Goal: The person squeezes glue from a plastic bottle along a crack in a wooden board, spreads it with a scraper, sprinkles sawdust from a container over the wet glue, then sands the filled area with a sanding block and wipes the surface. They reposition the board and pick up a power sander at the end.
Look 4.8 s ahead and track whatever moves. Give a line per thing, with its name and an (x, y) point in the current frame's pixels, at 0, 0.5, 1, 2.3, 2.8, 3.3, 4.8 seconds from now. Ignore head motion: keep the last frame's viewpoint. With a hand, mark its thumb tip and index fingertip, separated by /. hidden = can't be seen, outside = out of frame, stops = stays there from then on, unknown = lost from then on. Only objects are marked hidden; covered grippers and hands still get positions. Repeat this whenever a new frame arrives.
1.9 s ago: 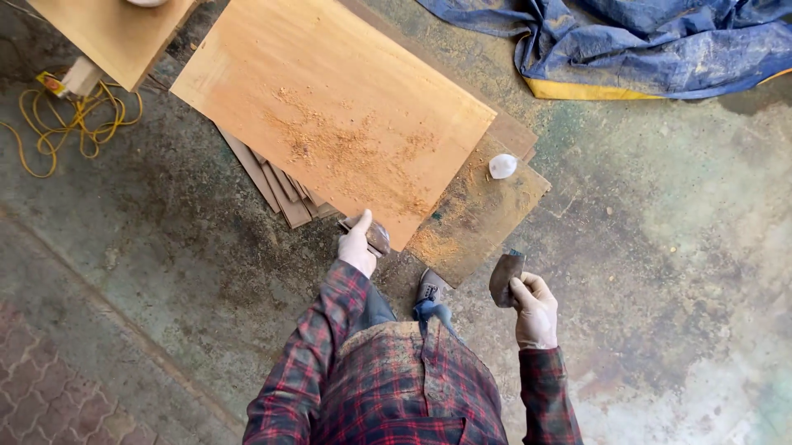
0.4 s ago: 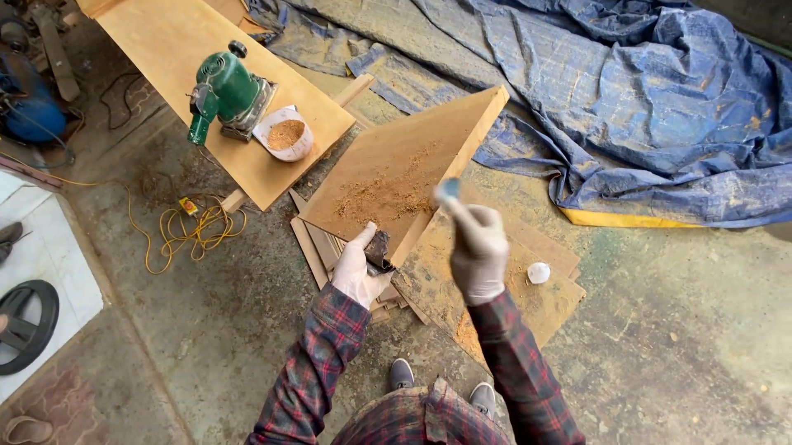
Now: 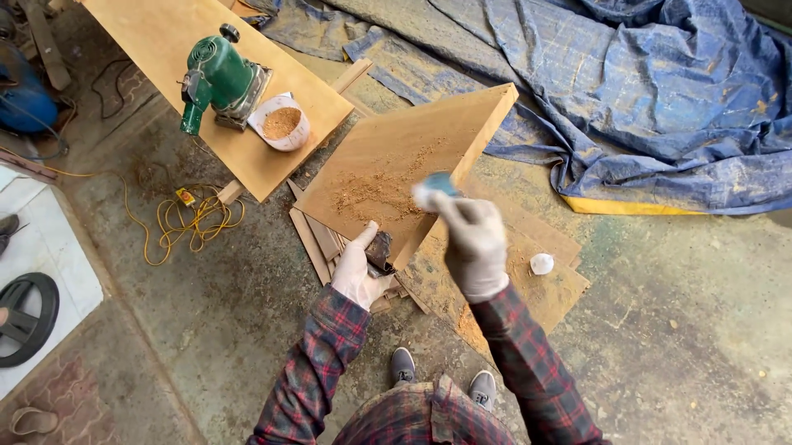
rectangular wooden board: (406, 173) (398, 157) (373, 106) (311, 56) (311, 57) (314, 55) (309, 106)
white plastic glue bottle: (542, 263) (542, 263) (548, 261) (284, 8) (265, 12) (267, 12) (549, 250)
teal and brown sandpaper piece: (434, 190) (490, 296) (480, 289) stops
dark scraper and folded sandpaper bunch: (380, 252) (365, 239) (310, 199) (271, 132) (270, 130) (271, 130) (249, 180)
left hand: (370, 222)/(384, 223) (357, 210)/(368, 217) (300, 170)/(323, 169) (251, 111)/(278, 109) (255, 111)/(278, 107) (257, 110)/(282, 105) (246, 143)/(274, 134)
right hand: (464, 212)/(451, 189) (493, 309)/(501, 291) (534, 261)/(553, 253) (330, 16)/outside outside outside (538, 254)/(555, 242)

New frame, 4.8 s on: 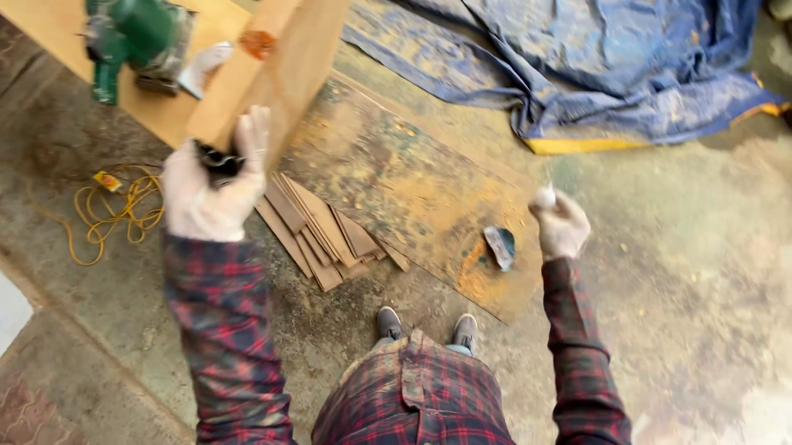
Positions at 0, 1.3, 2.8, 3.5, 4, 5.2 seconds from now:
rectangular wooden board: (278, 62) (300, 14) (223, 16) (214, 19) outside (233, 1)
white plastic glue bottle: (544, 198) hidden hidden (549, 247) stops
teal and brown sandpaper piece: (500, 247) (500, 247) (500, 247) (500, 247) (423, 150) outside
dark scraper and folded sandpaper bunch: (219, 162) (250, 144) (145, 104) (134, 115) (180, 99) (186, 98)
left hand: (206, 116)/(239, 102) (227, 114)/(255, 102) (125, 65)/(177, 61) (99, 78)/(172, 66) (156, 76)/(190, 57) (152, 75)/(185, 60)

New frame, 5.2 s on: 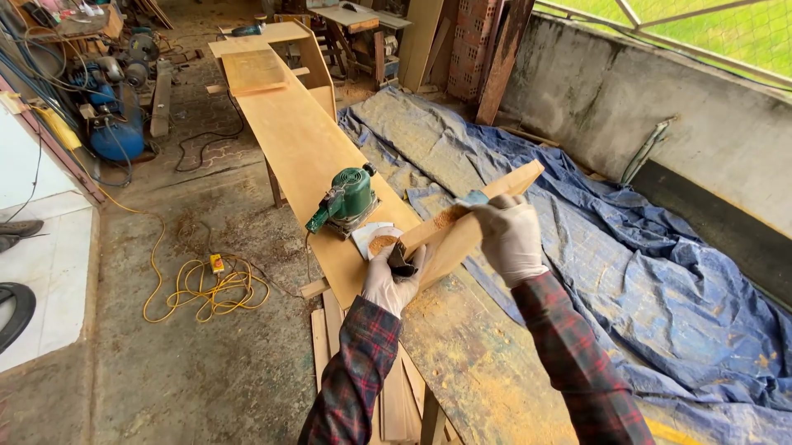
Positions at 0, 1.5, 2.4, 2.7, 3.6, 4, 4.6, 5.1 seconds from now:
rectangular wooden board: (463, 227) (464, 235) (498, 258) (497, 321) (478, 377) (483, 372) stops
teal and brown sandpaper piece: (473, 200) (454, 222) (565, 355) (611, 431) outside outside (450, 390) (420, 352)
dark scraper and folded sandpaper bunch: (401, 261) (405, 271) (422, 320) (452, 399) outside outside (340, 431) (375, 335)
left hand: (394, 242)/(413, 241) (395, 252)/(414, 252) (419, 293)/(435, 291) (450, 368)/(456, 371) outside outside (361, 425)/(362, 425) (385, 339)/(384, 326)
right hand: (473, 212)/(464, 208) (470, 227)/(463, 221) (572, 351)/(569, 344) (628, 439)/(618, 426) outside outside (452, 407)/(450, 391) (431, 376)/(430, 359)

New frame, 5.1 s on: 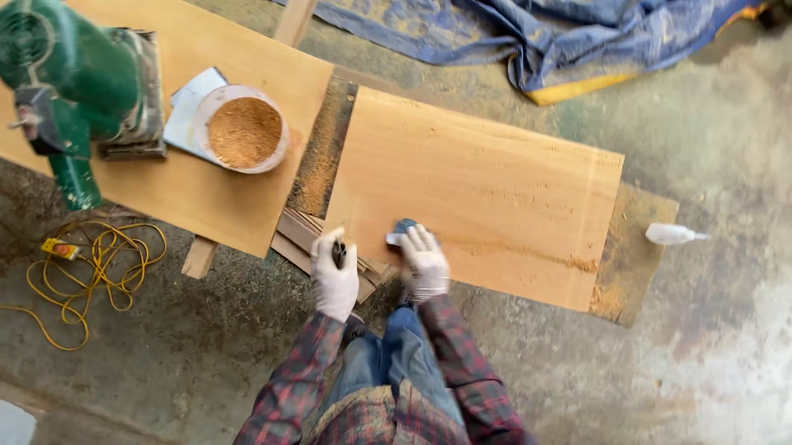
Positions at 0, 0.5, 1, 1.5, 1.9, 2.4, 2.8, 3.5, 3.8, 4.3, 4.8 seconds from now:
teal and brown sandpaper piece: (402, 232) (503, 244) (481, 258) (510, 232) (467, 250) (508, 236) (494, 231) (549, 245) (564, 239) (536, 259) (526, 237)
dark scraper and folded sandpaper bunch: (338, 253) (364, 244) (365, 248) (368, 249) (368, 249) (344, 253) (334, 271) (428, 219) stops
left hand: (353, 249)/(339, 234) (359, 244)/(357, 209) (362, 247)/(358, 211) (363, 251)/(360, 211) (364, 249)/(362, 209) (345, 257)/(343, 218) (331, 274)/(330, 233) (439, 229)/(427, 195) (425, 232)/(434, 211) (437, 232)/(439, 212) (431, 233)/(434, 213)
right hand: (432, 252)/(421, 236) (489, 252)/(481, 242) (494, 260)/(487, 253) (492, 252)/(492, 238) (474, 252)/(473, 240) (489, 242)/(488, 234) (477, 235)/(469, 226) (534, 262)/(539, 247) (551, 256)/(555, 242) (543, 270)/(543, 255) (525, 259)/(527, 243)

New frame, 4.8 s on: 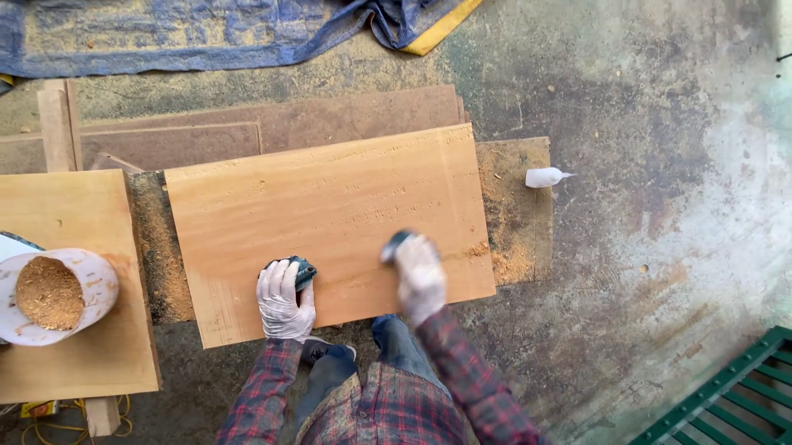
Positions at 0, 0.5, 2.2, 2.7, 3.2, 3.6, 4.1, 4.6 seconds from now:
rectangular wooden board: (330, 232) (330, 232) (330, 275) outside outside outside outside outside
teal and brown sandpaper piece: (397, 246) (345, 298) hidden hidden outside outside outside outside
dark scraper and folded sandpaper bunch: (298, 272) (254, 312) (271, 388) outside outside outside outside outside
left hand: (312, 280)/(297, 265) (266, 312)/(247, 313) (299, 380)/(308, 354) outside outside outside outside outside
right hand: (406, 268)/(400, 252) (368, 298)/(360, 291) unknown

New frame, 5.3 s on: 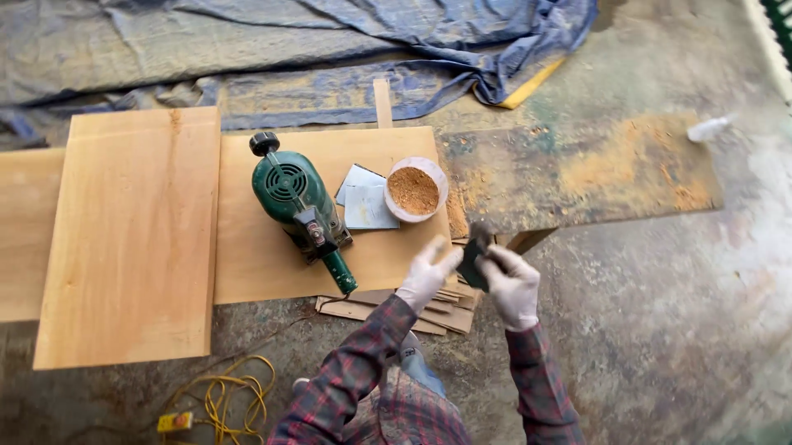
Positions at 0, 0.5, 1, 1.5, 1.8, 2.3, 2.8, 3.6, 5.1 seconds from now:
white plastic glue bottle: (707, 129) (707, 129) (707, 129) (695, 126) (617, 108) (427, 141) (421, 180) stops
teal and brown sandpaper piece: (474, 263) (406, 188) (398, 180) (385, 186) (400, 176) (409, 178) (403, 193) (440, 205) (669, 198)
dark scraper and folded sandpaper bunch: (480, 237) (413, 200) (405, 192) (397, 195) (413, 184) (408, 175) (403, 165) stops
left hand: (446, 247)/(448, 242) (386, 209)/(370, 189) (382, 199)/(370, 179) (372, 203)/(360, 190) (384, 201)/(367, 176) (398, 195)/(397, 188) (398, 231)/(393, 222) (424, 213)/(390, 203) (536, 247)/(531, 232)
right hand: (477, 260)/(480, 245) (463, 210)/(476, 179) (678, 193)/(731, 186) (683, 131)/(693, 121) (613, 118)/(612, 106) (427, 154)/(421, 138) (441, 185)/(419, 155) (451, 206)/(448, 201) (648, 215)/(657, 216)

